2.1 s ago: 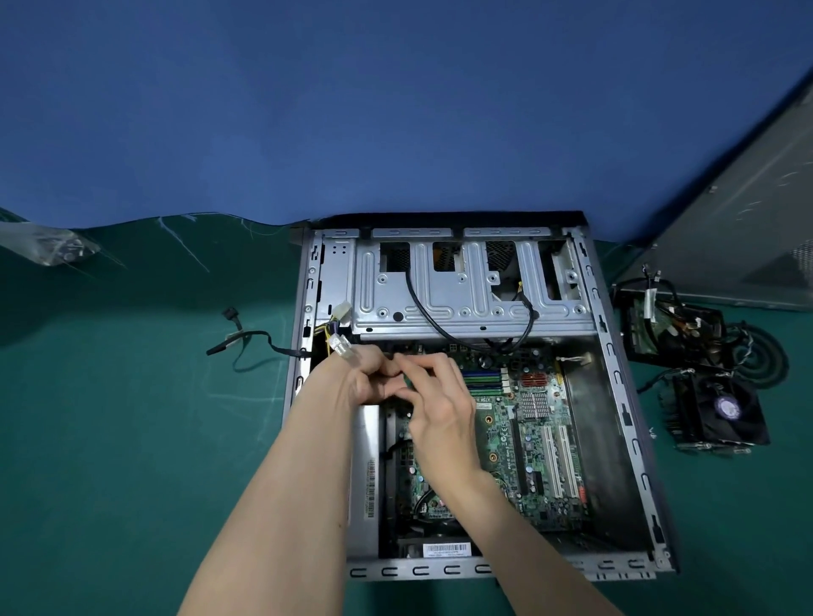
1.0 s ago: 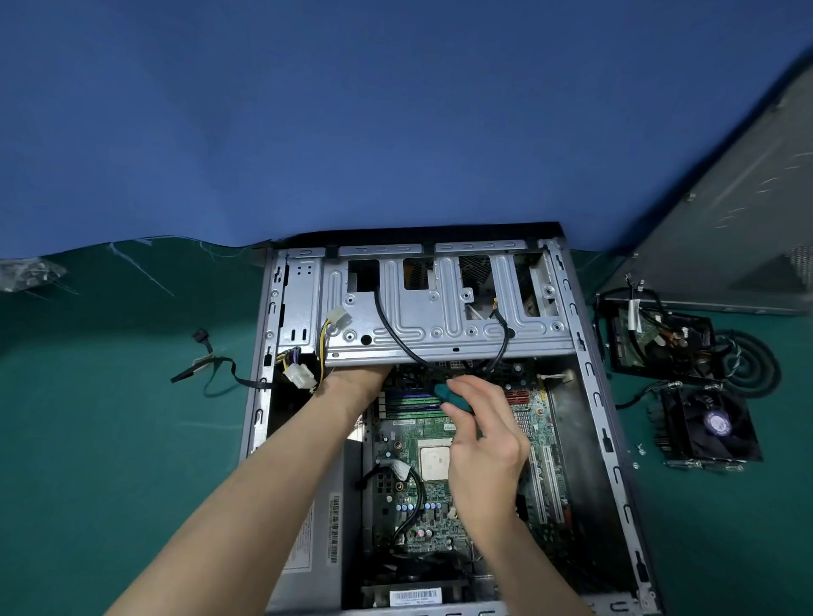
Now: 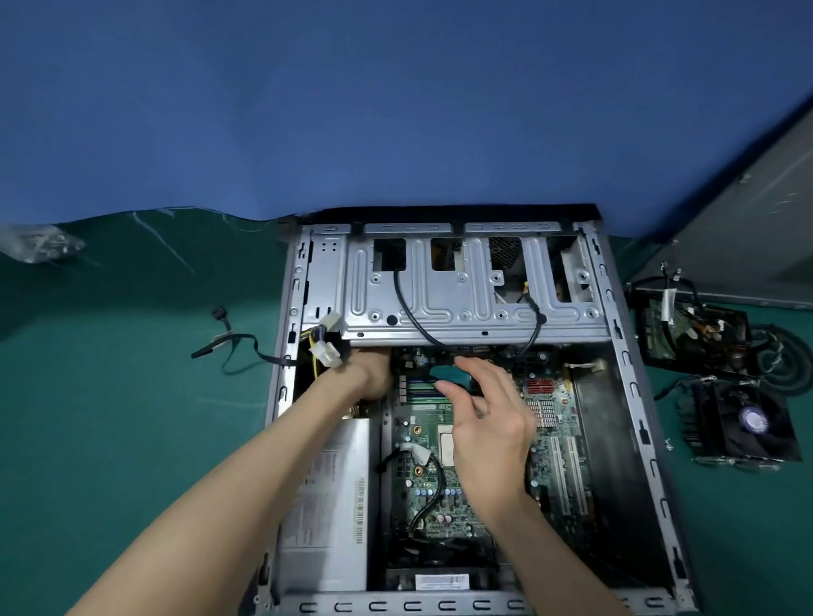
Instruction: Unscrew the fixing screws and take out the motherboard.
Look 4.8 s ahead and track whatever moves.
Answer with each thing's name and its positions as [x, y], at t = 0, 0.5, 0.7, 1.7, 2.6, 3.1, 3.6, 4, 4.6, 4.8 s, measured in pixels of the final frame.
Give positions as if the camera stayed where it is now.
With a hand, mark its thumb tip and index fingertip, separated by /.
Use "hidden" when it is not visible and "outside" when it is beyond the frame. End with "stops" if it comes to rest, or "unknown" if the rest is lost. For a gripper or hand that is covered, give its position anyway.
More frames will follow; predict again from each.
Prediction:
teal-handled screwdriver: [446, 375] [435, 365] [432, 368] [431, 368] [408, 357] hidden hidden hidden hidden [397, 359]
left hand: [386, 356]/[378, 348] [373, 371]/[372, 385] [374, 373]/[376, 397] [378, 374]/[386, 397] [401, 357]/[399, 360] [393, 360]/[383, 357] [369, 358]/[361, 358] [375, 359]/[368, 358] [382, 359]/[380, 359] [370, 360]/[385, 361]
right hand: [447, 379]/[455, 358] [430, 371]/[443, 355] [428, 374]/[440, 357] [427, 377]/[440, 359] [381, 359]/[413, 361] [393, 368]/[380, 352] [381, 376]/[357, 352] [391, 368]/[357, 344] [407, 393]/[367, 347] [378, 375]/[364, 346]

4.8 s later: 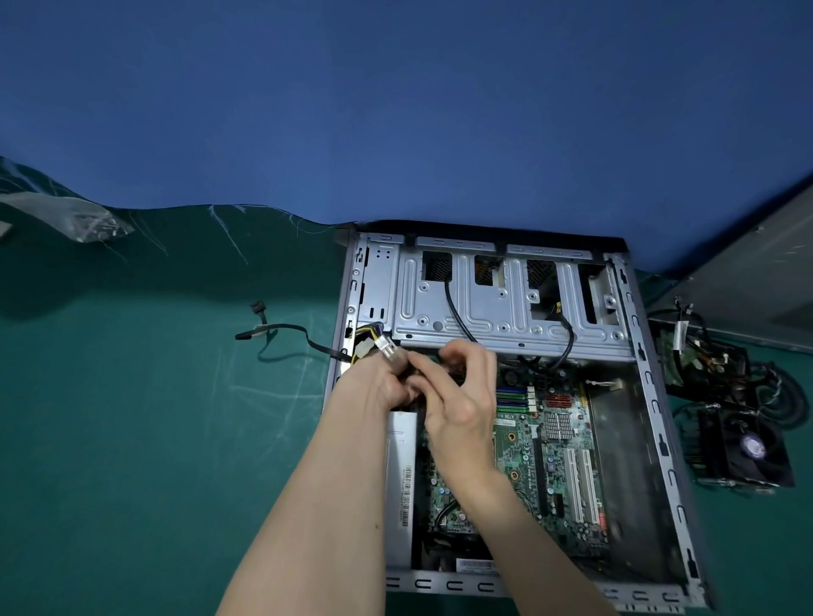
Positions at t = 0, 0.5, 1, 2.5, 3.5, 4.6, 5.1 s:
teal-handled screwdriver: [440, 362] [435, 364] [430, 366] [432, 370] [456, 373] [512, 393] [516, 395]
left hand: [407, 362]/[423, 364] [416, 367]/[423, 364] [434, 363]/[432, 363] [431, 369]/[432, 365] [421, 386]/[432, 385] [394, 359]/[405, 328] [407, 323]/[435, 304]
right hand: [425, 374]/[417, 346] [439, 375]/[424, 347] [453, 379]/[434, 345] [456, 393]/[435, 350] [482, 421]/[458, 371] [517, 409]/[514, 381] [515, 410]/[522, 381]

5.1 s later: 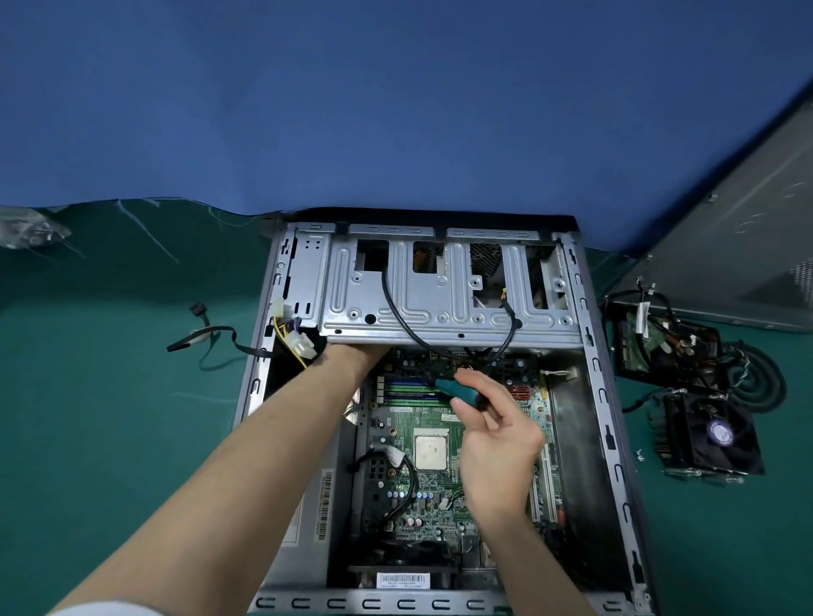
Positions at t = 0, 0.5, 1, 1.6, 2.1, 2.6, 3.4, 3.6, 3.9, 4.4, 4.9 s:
teal-handled screwdriver: [453, 390] [575, 385] [672, 404] [618, 436] [722, 415] [496, 365] [508, 389] [508, 390] [512, 393] [577, 407] [572, 388]
left hand: [352, 317]/[383, 296] [408, 390]/[411, 385] [550, 370]/[586, 376] [528, 434]/[523, 439] [744, 464]/[694, 341] [533, 382]/[516, 363] [532, 393]/[520, 381] [534, 393]/[524, 381] [536, 397]/[523, 383] [557, 421]/[578, 404] [565, 402]/[583, 377]
right hand: [456, 406]/[456, 374] [552, 354]/[558, 351] [593, 377]/[604, 377] [602, 445]/[618, 454] [710, 320]/[691, 318] [671, 323]/[659, 303] [599, 370]/[593, 361] [602, 371]/[593, 359] [600, 371]/[590, 361] [612, 385]/[618, 363] [588, 382]/[595, 392]

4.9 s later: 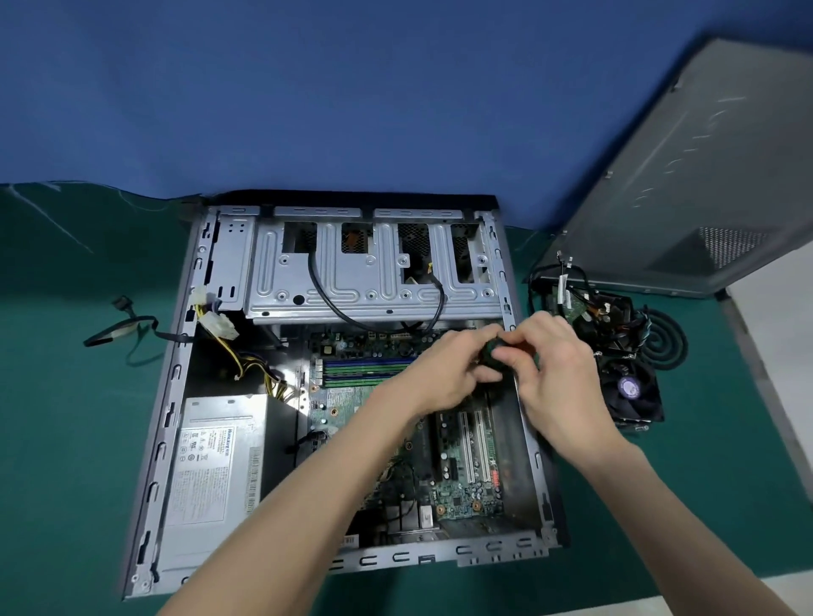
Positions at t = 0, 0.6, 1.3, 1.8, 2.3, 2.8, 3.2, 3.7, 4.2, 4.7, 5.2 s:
teal-handled screwdriver: [493, 354] [492, 354] [487, 348] [486, 336] [488, 341] [486, 339] [490, 340] [487, 345] [501, 319] [507, 310] [509, 309]
left hand: [488, 369]/[505, 344] [489, 369]/[503, 348] [486, 350]/[487, 333] [485, 351]/[489, 336] [487, 355]/[484, 352] [493, 356]/[490, 334] [490, 361]/[478, 352] [469, 374]/[487, 353] [480, 384]/[472, 362] [465, 382]/[466, 365] [461, 388]/[464, 368]
right hand: [504, 346]/[510, 355] [523, 361]/[490, 341] [488, 332]/[479, 326] [490, 328]/[485, 316] [484, 335]/[475, 324] [491, 337]/[483, 317] [470, 354]/[471, 320] [495, 342]/[481, 323] [534, 304]/[517, 301] [541, 303]/[524, 297] [545, 302]/[531, 298]

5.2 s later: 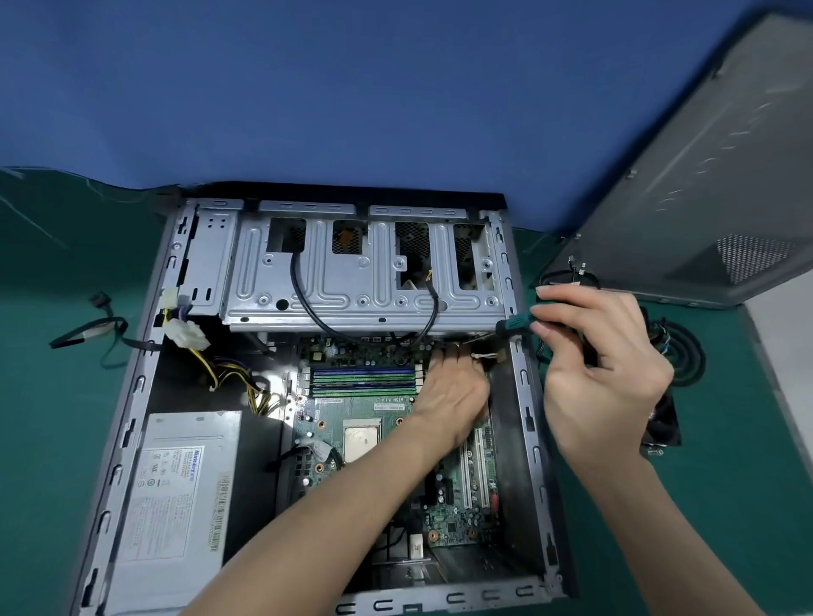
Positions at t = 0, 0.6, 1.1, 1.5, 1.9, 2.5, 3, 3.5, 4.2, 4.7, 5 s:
teal-handled screwdriver: [517, 324] [532, 324] [511, 331] [511, 330] [509, 341] [415, 378] [459, 436] [401, 464] [462, 496] [449, 459] [441, 434]
green motherboard: [398, 446] [398, 446] [398, 446] [398, 446] [398, 446] [394, 442] [390, 423] [391, 426] [386, 421] [379, 397] [377, 387]
left hand: [460, 401]/[465, 379] [457, 396]/[465, 364] [343, 388]/[377, 333] [341, 374]/[342, 361] [301, 393]/[305, 371] [295, 389]/[304, 376] [307, 360]/[310, 359] [317, 491]/[388, 446] [294, 477]/[325, 464] [323, 524]/[303, 512] [320, 466]/[313, 395]
right hand: [558, 317]/[542, 313] [570, 318]/[564, 308] [546, 321]/[556, 306] [552, 317]/[550, 305] [534, 282]/[510, 287] [413, 383]/[413, 391] [414, 370]/[417, 379] [399, 485]/[388, 458] [387, 495]/[364, 484] [380, 457]/[378, 429] [377, 426]/[378, 398]

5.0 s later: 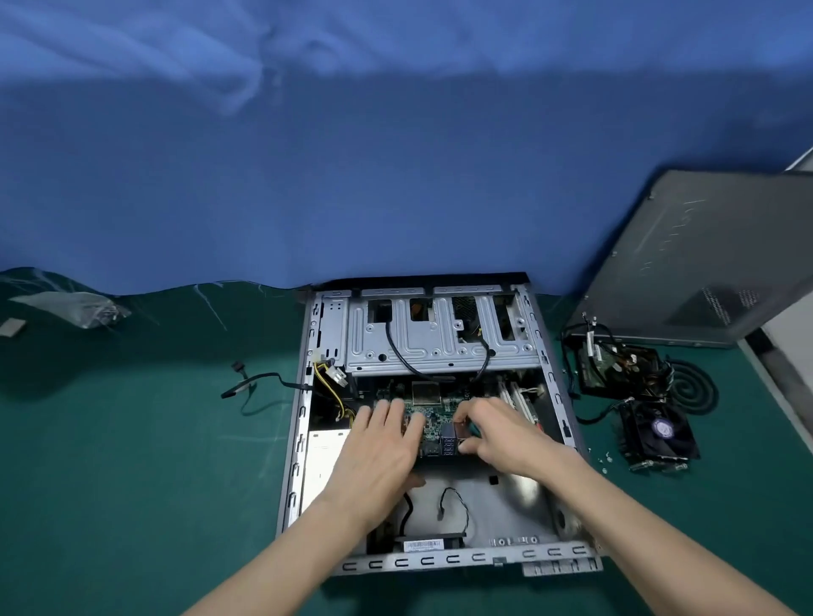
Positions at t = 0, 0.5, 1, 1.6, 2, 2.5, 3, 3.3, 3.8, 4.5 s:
teal-handled screwdriver: [501, 444] [488, 407] [486, 433] [554, 369] [661, 327] hidden hidden hidden hidden hidden
green motherboard: [451, 413] [453, 413] [445, 430] [498, 429] [553, 416] [594, 361] [594, 351] [598, 350] [633, 343] [639, 340]
left hand: [421, 466]/[412, 416] [398, 438]/[419, 392] [354, 477]/[384, 427] [469, 347]/[482, 275] [417, 390]/[391, 375] [530, 510]/[502, 454] [545, 472]/[511, 431] [524, 459]/[498, 418] [602, 504]/[560, 454] [540, 433]/[529, 465]
right hand: [455, 441]/[452, 421] [460, 434]/[463, 424] [434, 483]/[441, 435] [514, 412]/[545, 404] [581, 370]/[592, 364] [671, 312]/[664, 321] [659, 293]/[668, 307] [665, 286]/[678, 305] [701, 268]/[704, 263] [708, 260]/[749, 272]

